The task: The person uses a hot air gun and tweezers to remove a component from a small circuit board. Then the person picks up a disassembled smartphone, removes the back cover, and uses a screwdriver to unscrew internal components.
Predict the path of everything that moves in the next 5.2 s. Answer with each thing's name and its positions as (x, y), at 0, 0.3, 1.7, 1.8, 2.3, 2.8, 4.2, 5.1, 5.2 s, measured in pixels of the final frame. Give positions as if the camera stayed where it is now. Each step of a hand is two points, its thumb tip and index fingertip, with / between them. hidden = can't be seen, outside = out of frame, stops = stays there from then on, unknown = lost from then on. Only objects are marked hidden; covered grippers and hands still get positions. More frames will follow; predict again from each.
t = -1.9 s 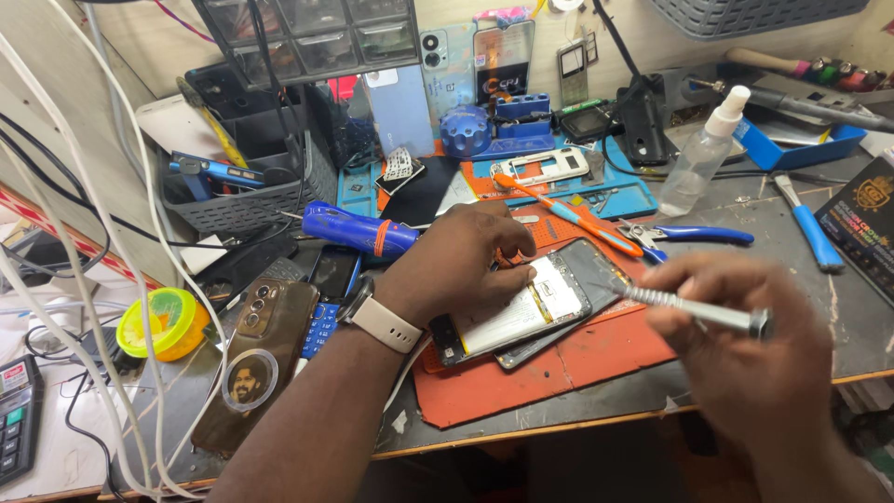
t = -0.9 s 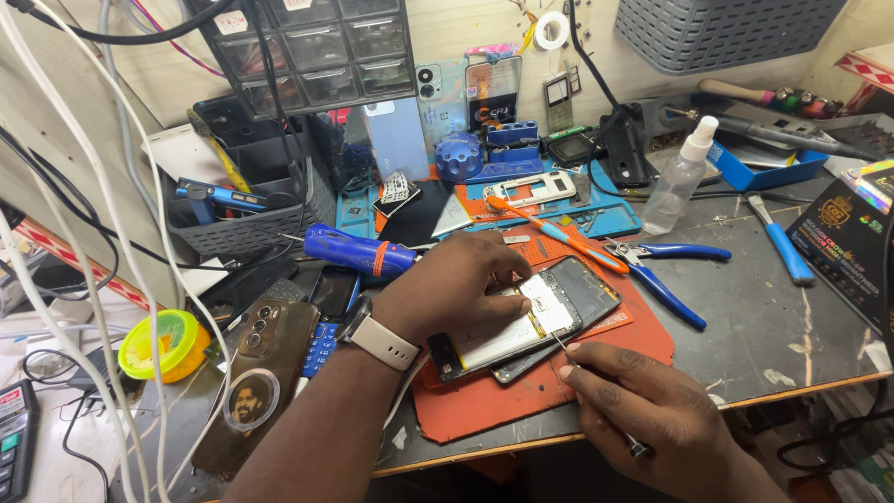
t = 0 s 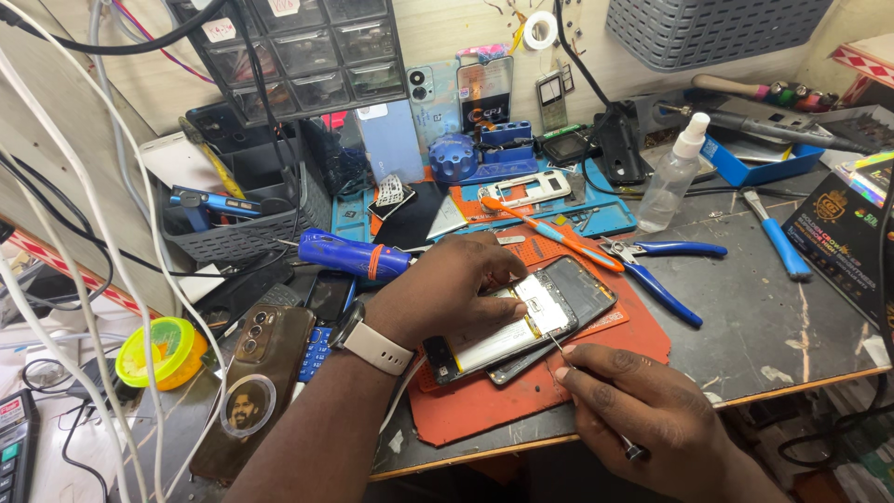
silver precision screwdriver: (592, 395) (597, 395) (588, 394) (592, 395) (593, 255) (574, 241) (567, 248) stops
left hand: (521, 315)/(523, 279) (521, 316)/(526, 280) (523, 316)/(519, 276) (522, 318)/(518, 277) (521, 319)/(514, 279) (521, 319)/(513, 280) (522, 324)/(515, 279) (524, 322)/(509, 290) (523, 323)/(509, 290)
right hand: (578, 403)/(564, 370) (582, 405)/(565, 371) (577, 400)/(565, 374) (581, 401)/(570, 373) (590, 270)/(620, 186) (564, 269)/(574, 184) (566, 262)/(554, 193) (565, 267)/(560, 184) (561, 271)/(563, 181)

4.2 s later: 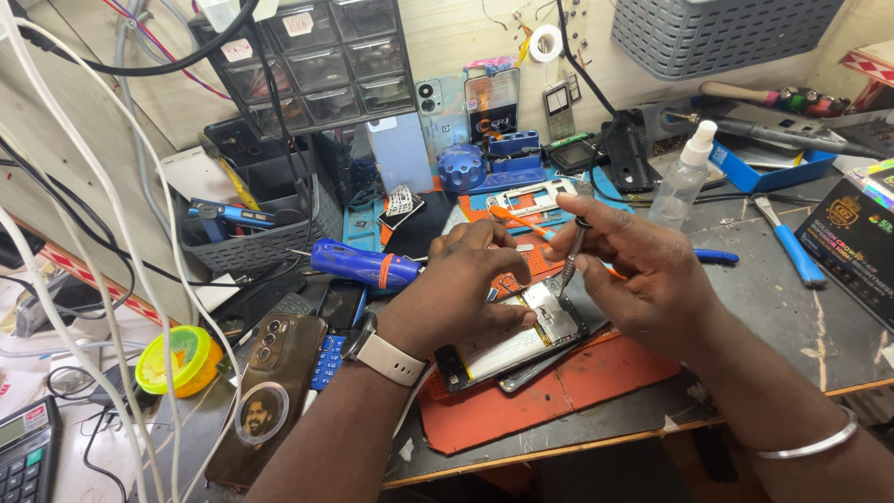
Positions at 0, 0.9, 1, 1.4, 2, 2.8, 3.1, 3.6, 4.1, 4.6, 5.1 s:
silver precision screwdriver: (573, 257) (576, 253) (573, 253) (584, 243) (641, 360) (612, 398) (608, 397) (609, 397) (619, 398) (643, 280) (617, 290)
right hand: (572, 271)/(560, 202) (572, 275)/(565, 193) (568, 280)/(568, 191) (579, 267)/(593, 184) (610, 367)/(634, 343) (595, 398)/(586, 373) (598, 402)/(579, 370) (597, 400)/(578, 368) (604, 392)/(600, 365) (636, 304)/(690, 215) (609, 309)/(642, 238)

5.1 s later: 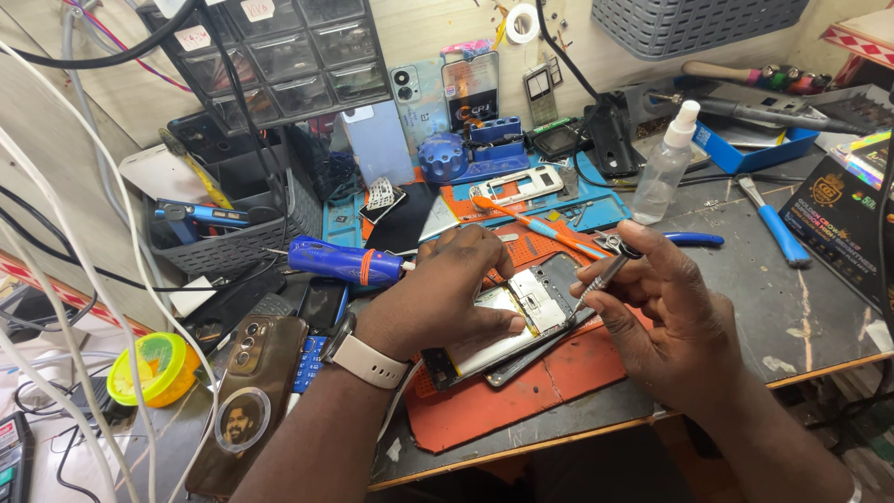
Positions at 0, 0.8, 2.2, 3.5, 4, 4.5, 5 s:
silver precision screwdriver: (602, 281) (589, 286) stops
left hand: (520, 336)/(505, 279) (519, 335)/(505, 278) (517, 309)/(503, 277) (526, 309)/(510, 274) stops
right hand: (596, 301)/(626, 226) (586, 305)/(603, 231) (580, 307)/(585, 237) (592, 302)/(593, 240) (595, 294)/(601, 226) (594, 297)/(599, 232) (585, 300)/(595, 232)

